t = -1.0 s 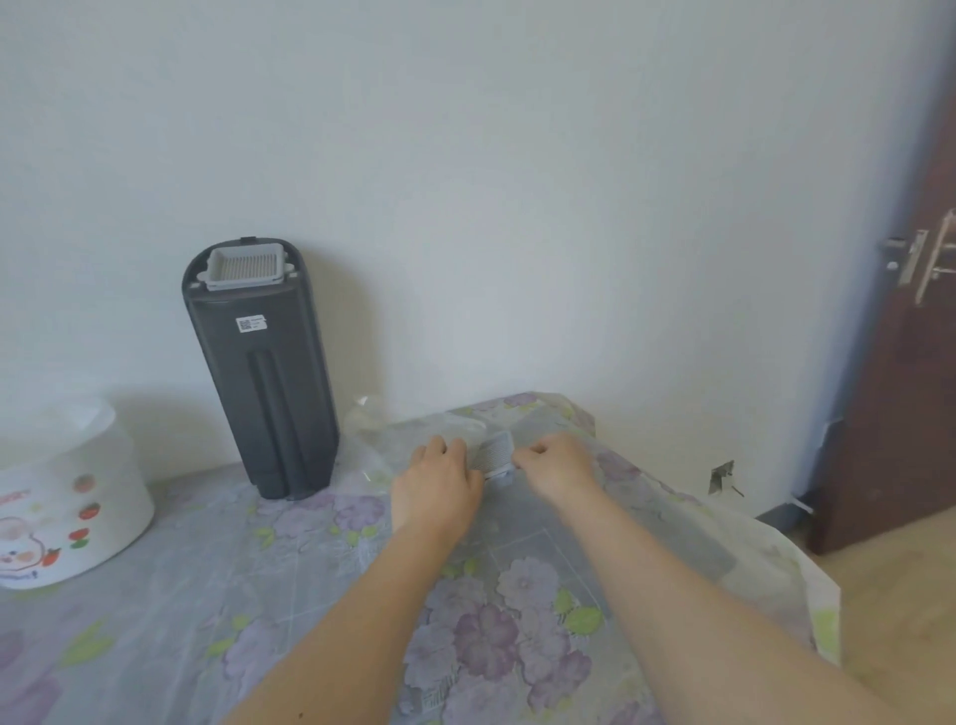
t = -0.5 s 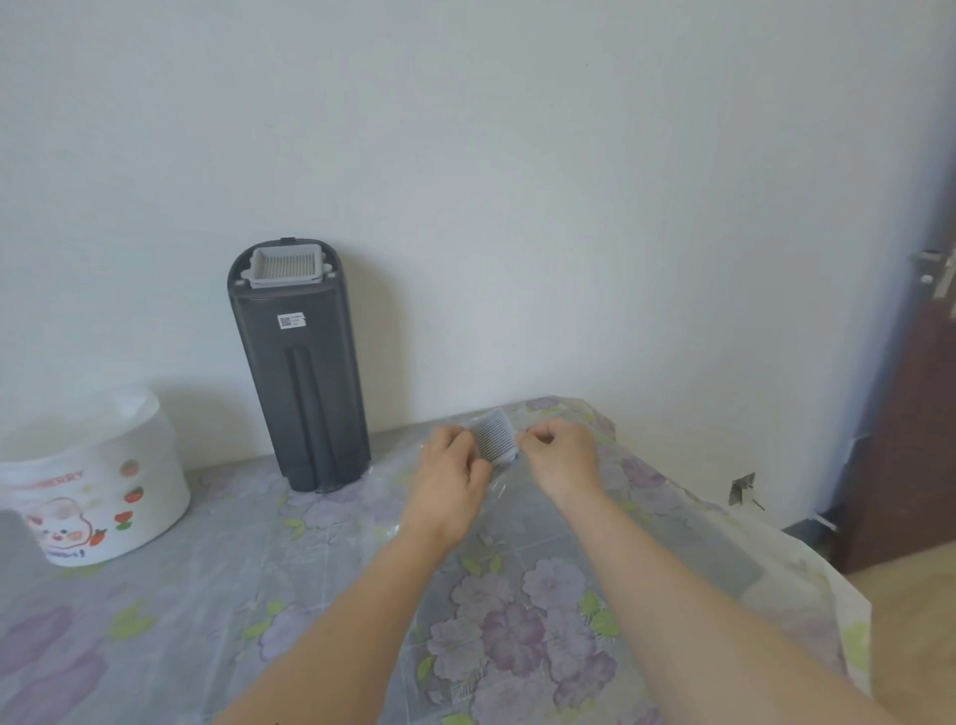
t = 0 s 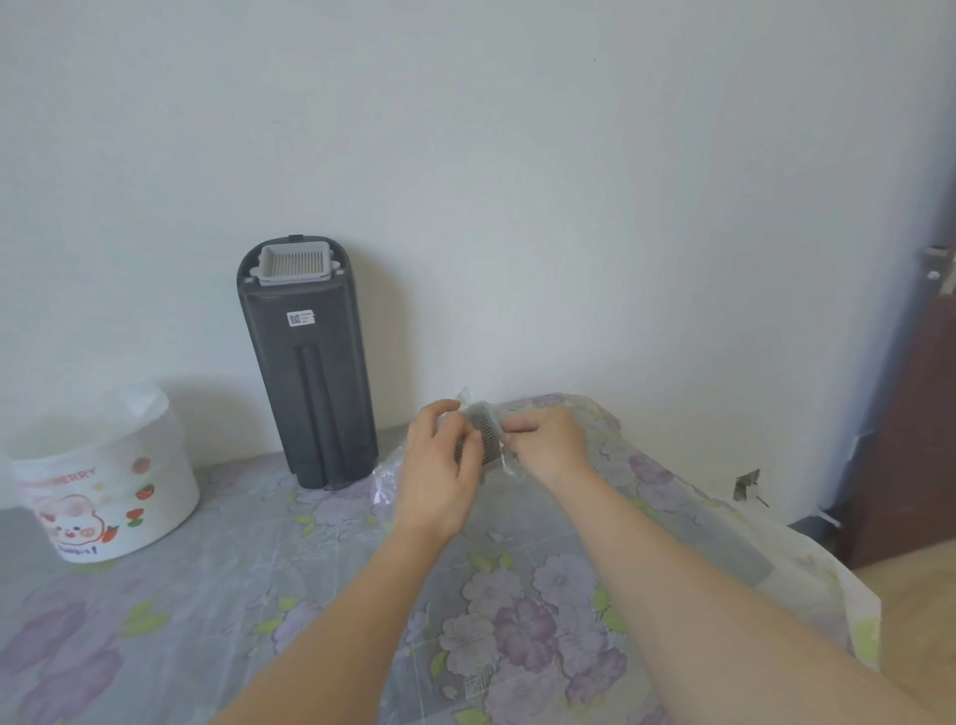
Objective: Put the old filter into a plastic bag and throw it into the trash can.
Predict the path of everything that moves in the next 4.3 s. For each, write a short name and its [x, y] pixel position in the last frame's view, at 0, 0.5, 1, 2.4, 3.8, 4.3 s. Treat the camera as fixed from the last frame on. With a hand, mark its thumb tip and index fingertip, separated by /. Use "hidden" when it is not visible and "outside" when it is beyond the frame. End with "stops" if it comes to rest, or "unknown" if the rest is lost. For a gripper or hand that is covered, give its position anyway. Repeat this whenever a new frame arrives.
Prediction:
small gray pleated filter: [480, 432] [427, 434] [461, 452] [453, 504] [183, 398] [46, 380]
clear plastic bag: [456, 444] [447, 433] [460, 422] [455, 491] [166, 374] [28, 370]
left hand: [473, 431]/[473, 445] [404, 423]/[408, 391] [431, 425]/[426, 416] [395, 467]/[409, 457] [59, 356]/[75, 326] outside
right hand: [503, 433]/[498, 427] [491, 381]/[458, 366] [465, 362]/[446, 336] [505, 450]/[493, 431] [198, 321]/[166, 310] [44, 321]/[7, 322]

